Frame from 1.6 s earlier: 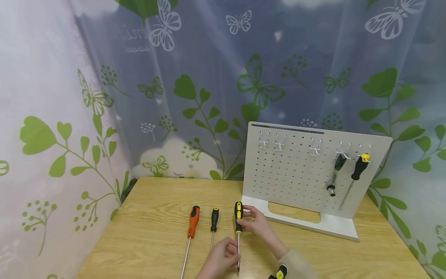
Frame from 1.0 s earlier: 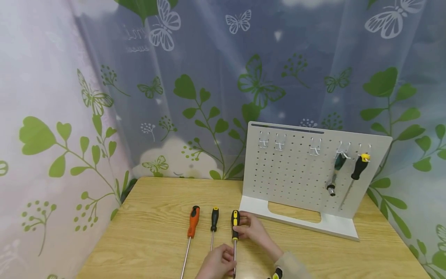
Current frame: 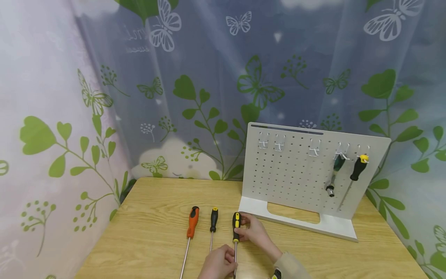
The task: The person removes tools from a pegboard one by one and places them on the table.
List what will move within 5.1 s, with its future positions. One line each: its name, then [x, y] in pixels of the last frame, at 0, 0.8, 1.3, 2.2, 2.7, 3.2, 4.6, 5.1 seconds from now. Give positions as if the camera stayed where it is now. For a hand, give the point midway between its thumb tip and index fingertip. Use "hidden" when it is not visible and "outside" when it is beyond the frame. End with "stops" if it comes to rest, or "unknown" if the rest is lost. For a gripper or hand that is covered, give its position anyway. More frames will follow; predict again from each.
left hand: [236, 254] [236, 253] [233, 249] [243, 221] [259, 208] [275, 203] [306, 185] [316, 185]
right hand: [236, 219] [236, 220] [236, 220] [256, 209] [298, 192] [334, 176] [333, 167] [333, 168]

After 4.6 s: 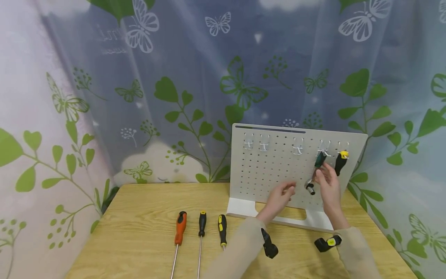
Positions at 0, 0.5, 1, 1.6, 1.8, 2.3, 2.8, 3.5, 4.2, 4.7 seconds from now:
green-handled ratchet wrench: [316, 171] [316, 171] [318, 173] [324, 176] [325, 178] [322, 179] [299, 195] [269, 218] [252, 237] [249, 243]
left hand: [291, 183] [302, 182] [308, 186] [314, 189] [315, 190] [312, 192] [292, 206] [267, 228] [250, 249] [248, 253]
right hand: [316, 164] [317, 165] [315, 164] [320, 166] [322, 167] [317, 167] [296, 179] [267, 200] [249, 219] [247, 222]

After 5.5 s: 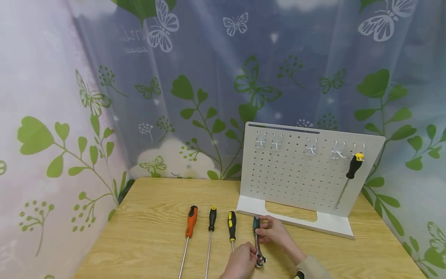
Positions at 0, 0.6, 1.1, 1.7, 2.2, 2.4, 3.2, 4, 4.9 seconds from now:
left hand: [255, 249] [254, 249] [255, 248] [252, 239] [256, 222] [262, 217] [288, 206] [303, 202] [333, 206]
right hand: [256, 221] [255, 223] [256, 223] [257, 222] [272, 213] [283, 206] [352, 173] [349, 166] [351, 169]

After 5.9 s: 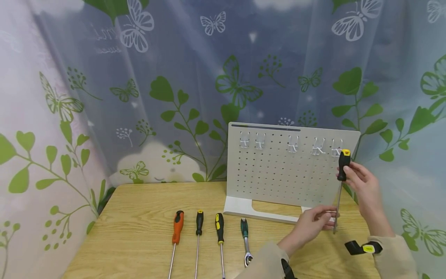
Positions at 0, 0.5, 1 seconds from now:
black screwdriver with yellow cap: [341, 178] [331, 181] [311, 192]
left hand: [328, 207] [320, 211] [306, 226]
right hand: [339, 164] [329, 166] [310, 174]

